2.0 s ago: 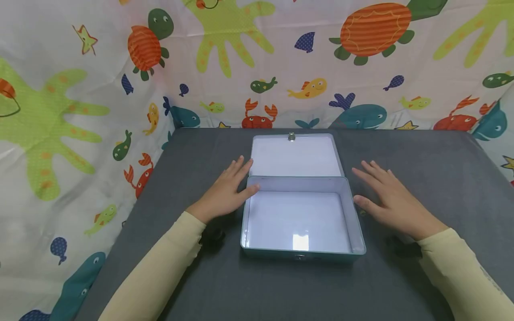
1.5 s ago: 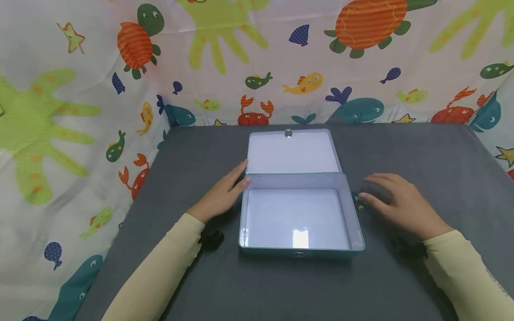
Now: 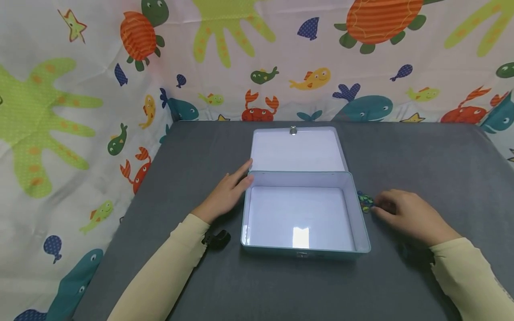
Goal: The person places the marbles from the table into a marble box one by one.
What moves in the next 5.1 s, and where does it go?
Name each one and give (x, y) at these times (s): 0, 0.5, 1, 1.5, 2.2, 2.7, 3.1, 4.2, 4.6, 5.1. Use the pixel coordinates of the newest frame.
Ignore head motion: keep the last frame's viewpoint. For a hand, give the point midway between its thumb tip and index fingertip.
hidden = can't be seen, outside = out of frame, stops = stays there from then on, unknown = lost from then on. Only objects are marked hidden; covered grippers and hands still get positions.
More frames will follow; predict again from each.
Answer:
blue glass marble: (373, 206) (374, 194) (348, 171) (315, 158) (279, 164) (267, 178) (262, 191) (263, 196) (278, 217) (278, 217)
right hand: (373, 209) (373, 195) (348, 173) (317, 161) (281, 167) (269, 182) (265, 195) (267, 198) (265, 201) (264, 184)

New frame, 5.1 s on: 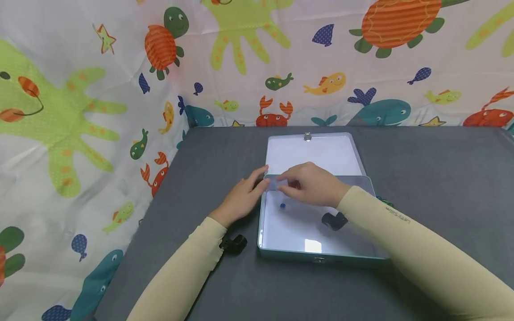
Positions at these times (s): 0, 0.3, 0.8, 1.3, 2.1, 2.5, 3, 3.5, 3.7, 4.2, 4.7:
green glass marble: hidden hidden hidden hidden hidden hidden (391, 209) (393, 208) (393, 202) (391, 188) (362, 178)
right hand: (279, 187) (296, 174) (324, 167) (353, 168) (386, 189) (391, 201) (390, 207) (391, 206) (393, 203) (391, 190) (363, 183)

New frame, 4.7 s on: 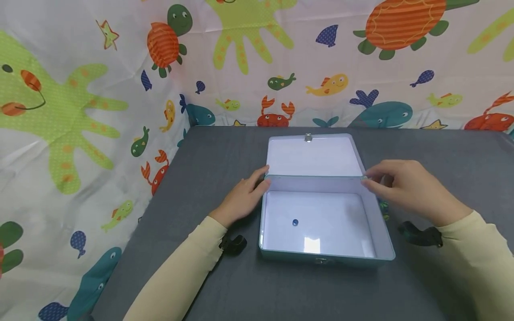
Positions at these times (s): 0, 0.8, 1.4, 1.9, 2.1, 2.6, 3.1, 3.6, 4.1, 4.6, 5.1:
green glass marble: (364, 179) (321, 178) (298, 191) (293, 201) (294, 204) (297, 210) stops
right hand: (365, 184) (320, 183) (299, 195) (295, 205) (296, 207) (299, 212) (299, 214) (297, 210) (296, 201) (301, 185) (340, 174)

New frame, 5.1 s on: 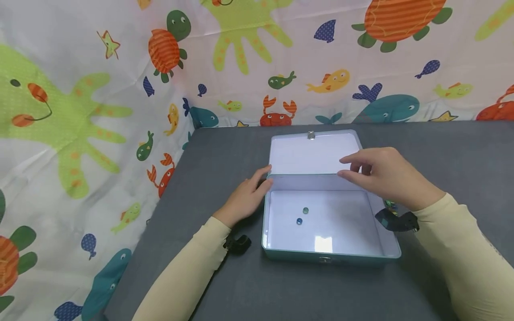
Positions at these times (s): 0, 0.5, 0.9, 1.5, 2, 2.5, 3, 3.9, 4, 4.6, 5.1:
green glass marble: hidden (393, 200) (393, 200) (393, 200) (392, 198) (392, 197) (391, 189) (383, 174) (379, 173) (359, 164) (335, 161)
right hand: (341, 171) (371, 175) (390, 178) (394, 195) (394, 199) (394, 199) (395, 188) (384, 176) (381, 175) (361, 167) (337, 165)

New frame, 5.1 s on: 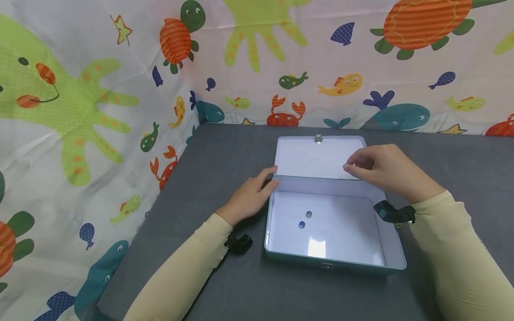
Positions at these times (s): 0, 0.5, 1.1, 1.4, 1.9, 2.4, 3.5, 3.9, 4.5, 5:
green glass marble: (346, 166) (324, 166) (304, 178) (299, 188) (295, 201) (296, 205) stops
right hand: (347, 170) (325, 170) (305, 182) (300, 192) (297, 204) (299, 207) (297, 205) (296, 202) (300, 193) (307, 180)

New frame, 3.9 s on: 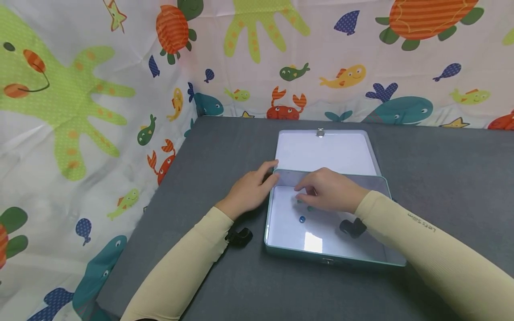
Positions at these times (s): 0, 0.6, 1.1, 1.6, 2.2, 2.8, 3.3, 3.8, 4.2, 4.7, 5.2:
right hand: (297, 197) (302, 188) (309, 175) (317, 176) (336, 177) (357, 179) (374, 183) (388, 186) (395, 190) (396, 199) (395, 202)

